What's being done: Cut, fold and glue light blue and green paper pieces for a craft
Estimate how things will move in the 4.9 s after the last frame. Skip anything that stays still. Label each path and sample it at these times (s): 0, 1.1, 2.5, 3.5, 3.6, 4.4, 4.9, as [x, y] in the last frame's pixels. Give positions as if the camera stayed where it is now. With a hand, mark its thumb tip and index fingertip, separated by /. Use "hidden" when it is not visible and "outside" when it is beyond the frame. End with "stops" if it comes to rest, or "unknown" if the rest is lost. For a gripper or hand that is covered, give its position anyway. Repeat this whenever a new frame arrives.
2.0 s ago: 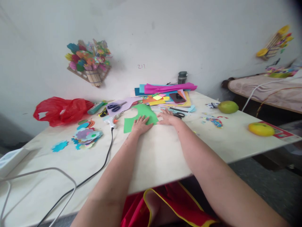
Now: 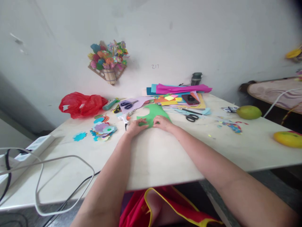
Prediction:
right hand: [153, 126]/[154, 126] [139, 143]/[137, 137] unknown

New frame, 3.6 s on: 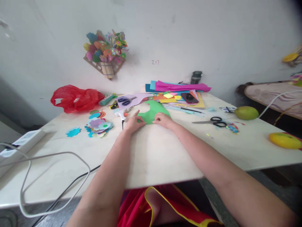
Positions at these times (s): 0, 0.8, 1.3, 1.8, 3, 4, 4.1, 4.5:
left hand: [145, 124]/[144, 123] [145, 124]/[144, 124] [144, 125]/[146, 115] [143, 124]/[145, 116] [139, 124]/[138, 124] [138, 121]/[134, 115] stops
right hand: [153, 122]/[155, 123] [153, 122]/[155, 123] [153, 122]/[152, 119] [154, 122]/[150, 115] [147, 129]/[143, 122] [145, 131]/[141, 125] stops

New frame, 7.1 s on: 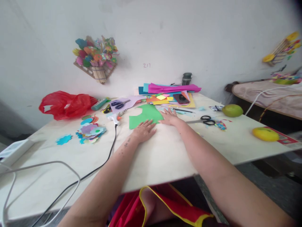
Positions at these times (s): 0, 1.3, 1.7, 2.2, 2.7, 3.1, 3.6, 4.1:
left hand: [156, 131]/[155, 124] [165, 129]/[162, 122] [167, 130]/[162, 122] [166, 130]/[162, 123] [160, 126]/[157, 119] [152, 126]/[151, 121] [148, 124]/[149, 119] [149, 125]/[149, 124]

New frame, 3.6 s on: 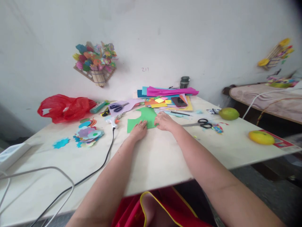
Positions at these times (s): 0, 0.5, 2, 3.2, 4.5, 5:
left hand: [146, 127]/[148, 122] [147, 129]/[147, 127] [145, 128]/[144, 129] [145, 127]/[144, 128] [147, 127]/[145, 120] [146, 127]/[145, 120]
right hand: [158, 125]/[156, 126] [158, 125]/[156, 126] [150, 127]/[151, 128] [150, 127]/[153, 129] unknown

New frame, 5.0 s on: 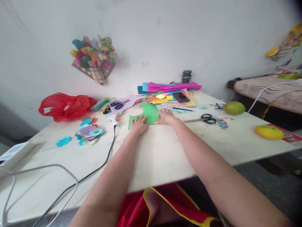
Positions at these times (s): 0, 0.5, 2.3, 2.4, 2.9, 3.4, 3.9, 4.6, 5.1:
left hand: [147, 123]/[146, 116] [152, 123]/[150, 117] [160, 128]/[159, 123] [160, 128]/[160, 122] [161, 128]/[160, 123] [159, 127]/[159, 118] [137, 123]/[140, 119] [137, 128]/[136, 126] [137, 128]/[136, 128]
right hand: [155, 124]/[158, 119] [156, 123]/[158, 116] [163, 123]/[163, 122] [163, 123]/[164, 122] [163, 123]/[164, 113] [162, 123]/[164, 110] [155, 118]/[153, 114] [144, 125]/[144, 126] [143, 126]/[144, 126]

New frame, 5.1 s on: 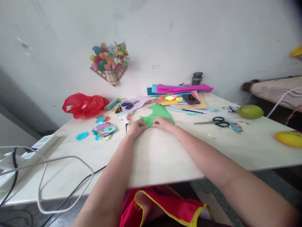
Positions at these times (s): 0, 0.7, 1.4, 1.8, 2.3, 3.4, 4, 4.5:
left hand: [146, 127]/[146, 127] [147, 126]/[145, 128] [146, 126]/[144, 122] [142, 127]/[141, 127] [141, 128]/[140, 128] [140, 128]/[137, 126] [142, 125]/[140, 117] [153, 125]/[152, 118]
right hand: [152, 126]/[154, 126] [152, 125]/[155, 126] [153, 125]/[150, 118] [153, 125]/[151, 117] [146, 132]/[144, 126] [146, 132]/[143, 127] [150, 124]/[148, 117] [160, 122]/[159, 116]

